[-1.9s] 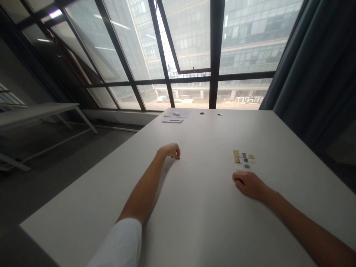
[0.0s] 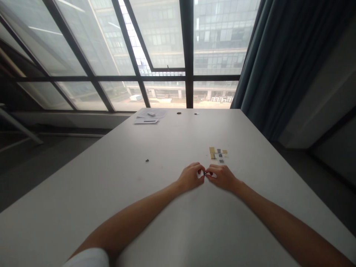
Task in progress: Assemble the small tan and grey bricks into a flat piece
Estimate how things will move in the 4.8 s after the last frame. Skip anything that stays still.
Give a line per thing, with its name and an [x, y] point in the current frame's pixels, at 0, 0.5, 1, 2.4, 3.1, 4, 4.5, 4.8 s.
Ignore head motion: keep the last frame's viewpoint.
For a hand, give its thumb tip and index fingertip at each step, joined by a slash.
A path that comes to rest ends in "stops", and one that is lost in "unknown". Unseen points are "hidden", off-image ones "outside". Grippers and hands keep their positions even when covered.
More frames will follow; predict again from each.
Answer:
small dark grey brick: [205, 174] [206, 175] [206, 174] [227, 158] stops
left hand: [202, 177]/[205, 174] [204, 179]/[206, 175] [204, 176]/[204, 175] [199, 173]/[204, 169] [197, 173]/[204, 170] [200, 174]/[204, 170] [200, 170]/[204, 170] [197, 167]/[198, 172]
right hand: [208, 175]/[207, 176] [209, 175]/[207, 177] [209, 174]/[209, 175] [230, 159]/[228, 159] [229, 159]/[227, 160] [229, 159]/[227, 160] [234, 151]/[233, 156] [223, 157]/[224, 162]

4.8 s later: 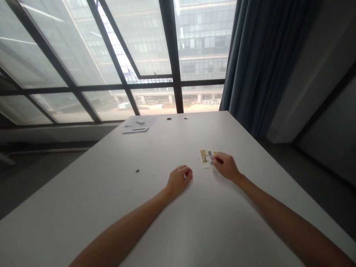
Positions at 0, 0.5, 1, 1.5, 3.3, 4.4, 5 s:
small dark grey brick: [137, 171] [137, 171] [137, 171] [137, 171] [137, 173] [195, 174] [198, 174]
left hand: [190, 172]/[191, 177] [192, 175]/[192, 180] [192, 175]/[192, 179] [192, 176]/[193, 178] [141, 175]/[139, 172] [193, 175]/[195, 175] [195, 178]/[197, 174]
right hand: [214, 159]/[215, 164] [201, 183]/[205, 186] [202, 182]/[205, 186] [201, 182]/[206, 186] [202, 183]/[207, 187] [200, 176]/[200, 177] [202, 176]/[200, 177]

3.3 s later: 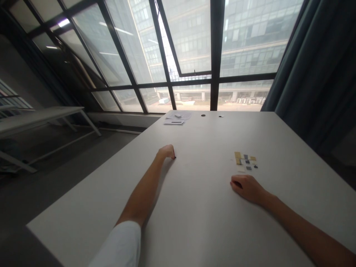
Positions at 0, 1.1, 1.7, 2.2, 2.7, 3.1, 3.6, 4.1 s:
small dark grey brick: [174, 157] [229, 172] [232, 173] [231, 175] [230, 175] [230, 175] [229, 170] [230, 172]
left hand: [175, 160]/[174, 157] [224, 172]/[226, 173] [226, 176]/[229, 173] [225, 176]/[226, 175] [225, 176]/[226, 176] [224, 176]/[226, 176] [223, 171]/[224, 171] [225, 172]/[225, 172]
right hand: [233, 183]/[238, 189] [232, 176]/[231, 176] [234, 176]/[232, 177] [233, 176]/[230, 177] [232, 177]/[230, 177] [232, 176]/[230, 177] [232, 174]/[231, 175] [231, 173]/[229, 175]

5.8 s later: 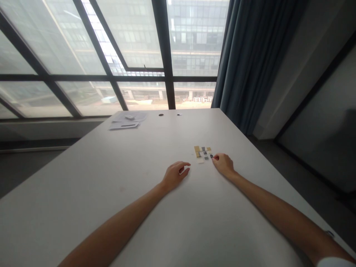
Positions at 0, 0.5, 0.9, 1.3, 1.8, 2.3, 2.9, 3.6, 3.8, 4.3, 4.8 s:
left hand: [188, 169]/[190, 166] [188, 169]/[190, 166] [187, 169]/[190, 166] [187, 169]/[190, 166] [187, 169]/[191, 167] [186, 169]/[191, 168] [186, 169]/[189, 167] [184, 169]/[182, 159] [184, 169]/[182, 159] unknown
right hand: [214, 159]/[214, 160] [214, 159]/[214, 160] [214, 158]/[214, 160] [214, 158]/[214, 160] [214, 158]/[214, 160] [214, 158]/[214, 160] [218, 155]/[217, 159] [219, 157]/[218, 153] stops

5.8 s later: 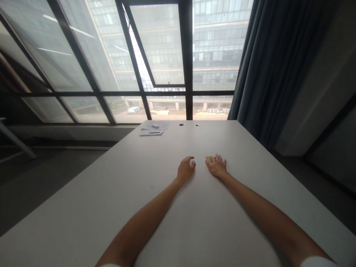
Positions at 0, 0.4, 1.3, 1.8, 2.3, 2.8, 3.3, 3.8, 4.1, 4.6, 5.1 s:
bunch of tan and grey bricks: [210, 159] [202, 164] [183, 175] [171, 173] [173, 177] [163, 176] [165, 176] [166, 177] [166, 176] [168, 170] [169, 173]
left hand: [193, 162]/[194, 158] [177, 167]/[178, 163] [182, 179]/[184, 167] [170, 183]/[173, 171] [168, 182]/[174, 172] [159, 175]/[163, 163] [163, 184]/[161, 165] [157, 179]/[160, 173] [165, 186]/[165, 175] [167, 178]/[165, 166] [163, 180]/[165, 175]
right hand: [206, 161]/[211, 157] [182, 175]/[179, 165] [191, 164]/[189, 158] [173, 168]/[170, 164] [178, 174]/[173, 168] [166, 184]/[168, 169] [168, 174]/[170, 163] [176, 172]/[174, 166] [168, 193]/[167, 172] [171, 177]/[174, 163] [177, 177]/[178, 169]

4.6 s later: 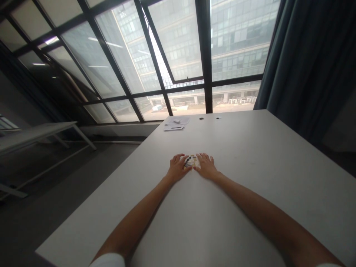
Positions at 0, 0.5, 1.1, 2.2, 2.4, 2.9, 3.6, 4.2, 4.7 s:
left hand: [191, 168]/[189, 157] [187, 170]/[189, 165] [188, 183]/[193, 175] [208, 166]/[207, 154] [227, 165]/[223, 154] [227, 168]/[224, 158] [228, 168]/[224, 158] [225, 166]/[224, 159] [193, 158]/[193, 155]
right hand: [194, 167]/[196, 155] [200, 168]/[201, 160] [195, 174]/[194, 166] [236, 154]/[235, 149] [240, 161]/[242, 152] [238, 167]/[237, 158] stops

